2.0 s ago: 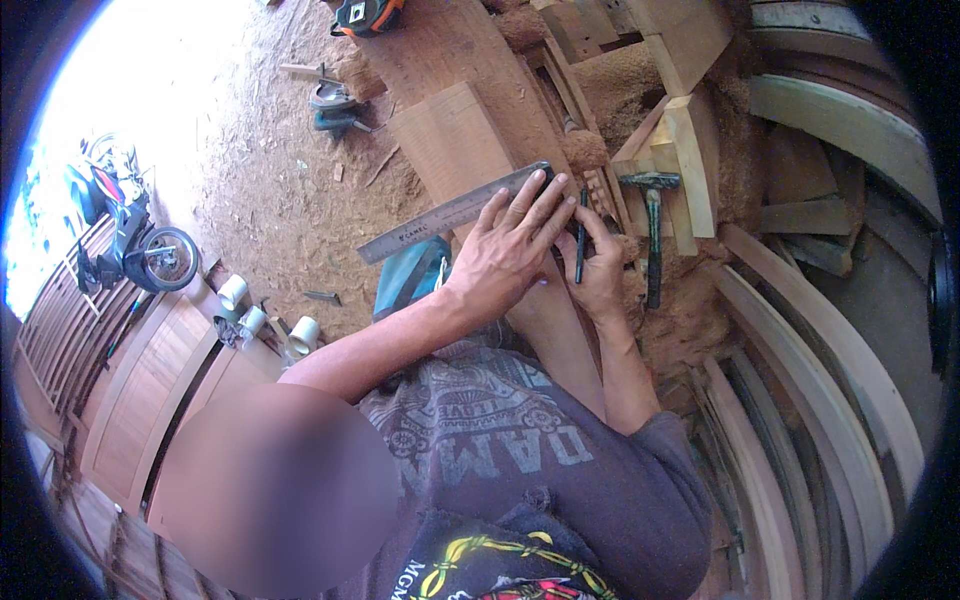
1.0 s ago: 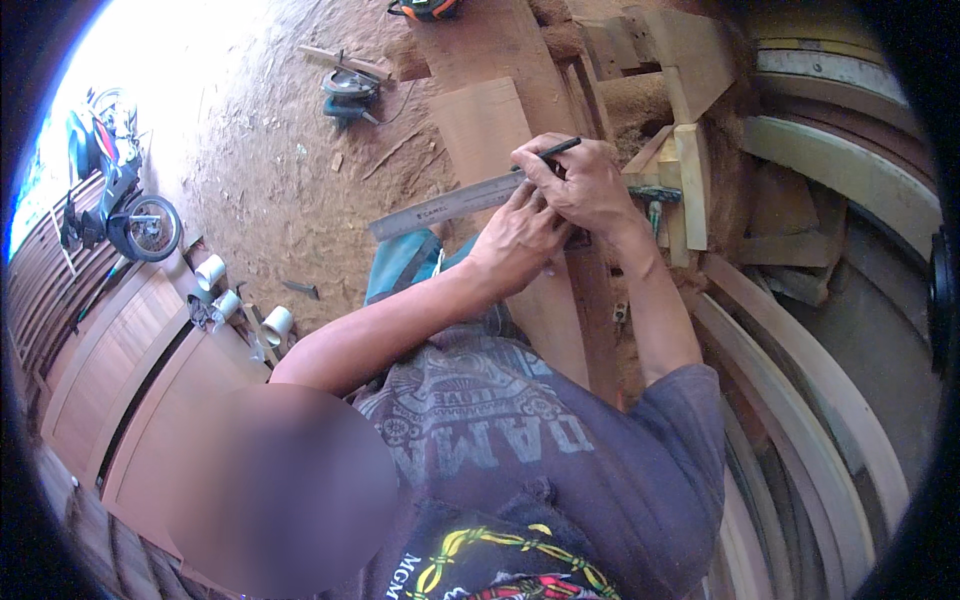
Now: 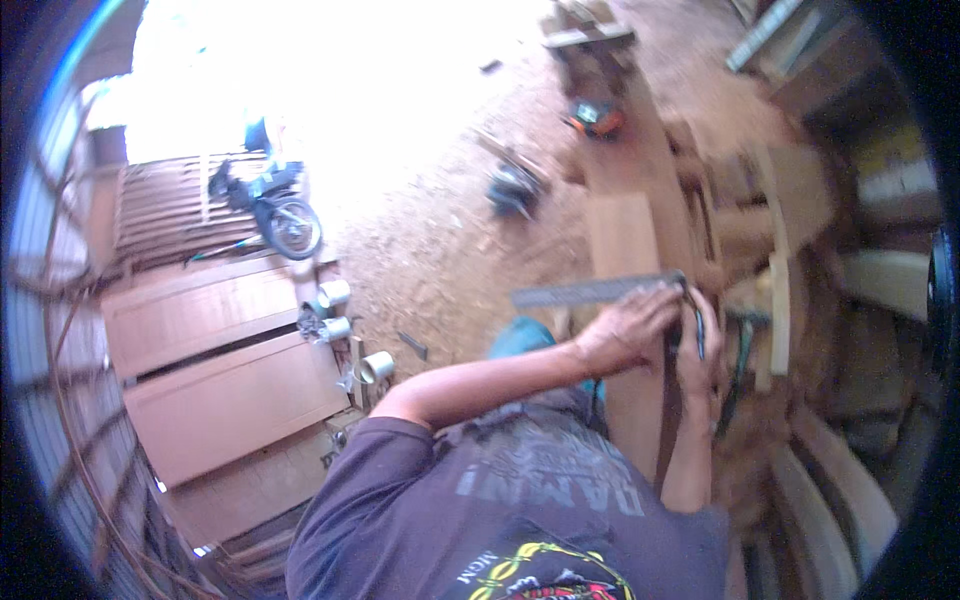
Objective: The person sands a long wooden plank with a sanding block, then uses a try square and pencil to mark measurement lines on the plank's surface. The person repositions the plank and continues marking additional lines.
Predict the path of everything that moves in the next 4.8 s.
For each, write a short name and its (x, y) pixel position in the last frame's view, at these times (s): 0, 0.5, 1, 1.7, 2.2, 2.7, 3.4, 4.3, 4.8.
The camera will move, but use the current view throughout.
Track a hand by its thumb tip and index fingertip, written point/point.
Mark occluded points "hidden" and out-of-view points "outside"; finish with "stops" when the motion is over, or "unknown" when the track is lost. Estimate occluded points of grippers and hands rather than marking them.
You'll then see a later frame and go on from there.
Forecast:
metal try square with dark handle: (612, 288) (681, 321) (743, 546) (730, 570) (712, 586) (696, 557) (609, 546) (609, 536) (609, 536)
dark pencil: (701, 331) (727, 423) (714, 528) outside outside outside hidden (639, 555) (640, 556)
left hand: (648, 368)/(677, 306) (584, 391)/(597, 348) (480, 383)/(478, 373) (568, 475)/(568, 457) (570, 495)/(571, 477) (563, 515)/(567, 501) (618, 570)/(647, 558) stops
right hand: (687, 307)/(689, 288) (714, 404)/(731, 381) (687, 573)/(701, 565) (700, 594)/(710, 586) outside/(685, 595) (668, 596)/(675, 586) (635, 554)/(644, 543) stops

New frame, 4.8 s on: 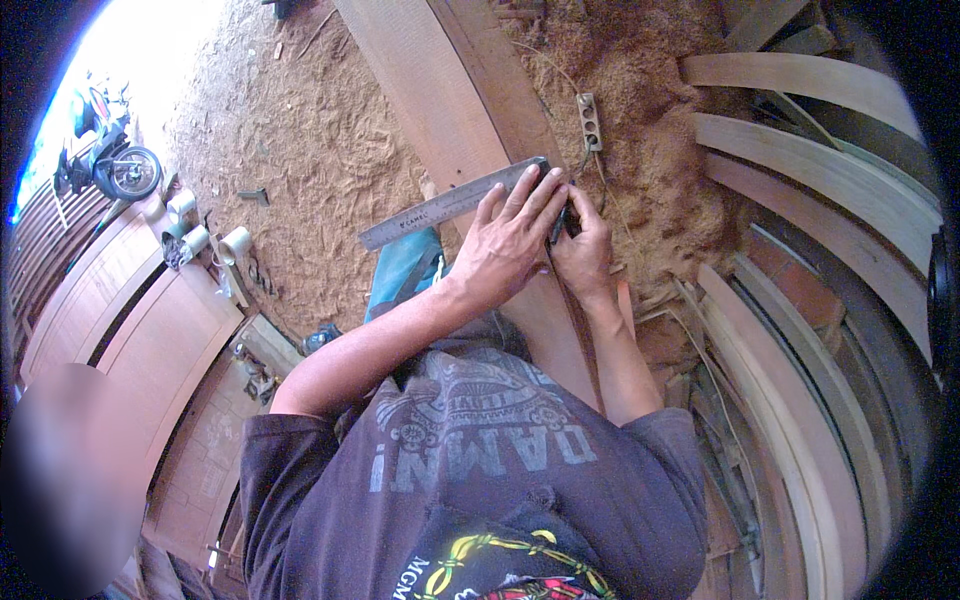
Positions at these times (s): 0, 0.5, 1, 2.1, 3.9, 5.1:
dark pencil: (558, 225) (559, 224) (561, 221) (552, 144) (569, 244) (618, 177)
left hand: (544, 263)/(563, 192) (548, 257)/(563, 190) (544, 251)/(562, 188) (544, 242)/(557, 196) (547, 271)/(566, 197) (548, 254)/(566, 194)
right hand: (549, 211)/(557, 184) (545, 212)/(556, 185) (547, 211)/(558, 183) (529, 151)/(525, 145) (561, 231)/(562, 202) (590, 173)/(581, 159)

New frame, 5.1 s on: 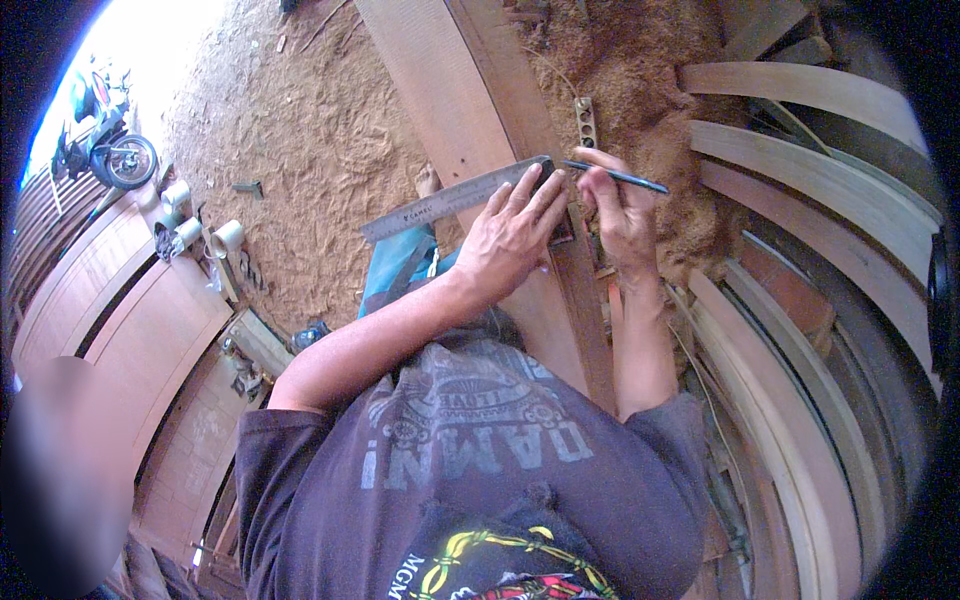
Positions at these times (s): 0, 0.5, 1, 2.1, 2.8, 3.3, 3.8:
metal try square with dark handle: (474, 190) (466, 194) (474, 189) (486, 236) stops
dark pencil: (617, 175) (545, 143) (598, 152) (567, 273) (568, 268) (570, 270) (576, 272)
left hand: (545, 250)/(565, 191) (544, 244)/(555, 201) (540, 258)/(562, 193) (534, 294)/(570, 244) (536, 291)/(571, 237) (540, 284)/(573, 240) (545, 289)/(575, 242)
right hand: (589, 171)/(581, 157) (523, 153)/(523, 145) (578, 149)/(572, 138) (556, 262)/(565, 243) (557, 258)/(566, 234) (556, 262)/(567, 236) (570, 257)/(576, 235)

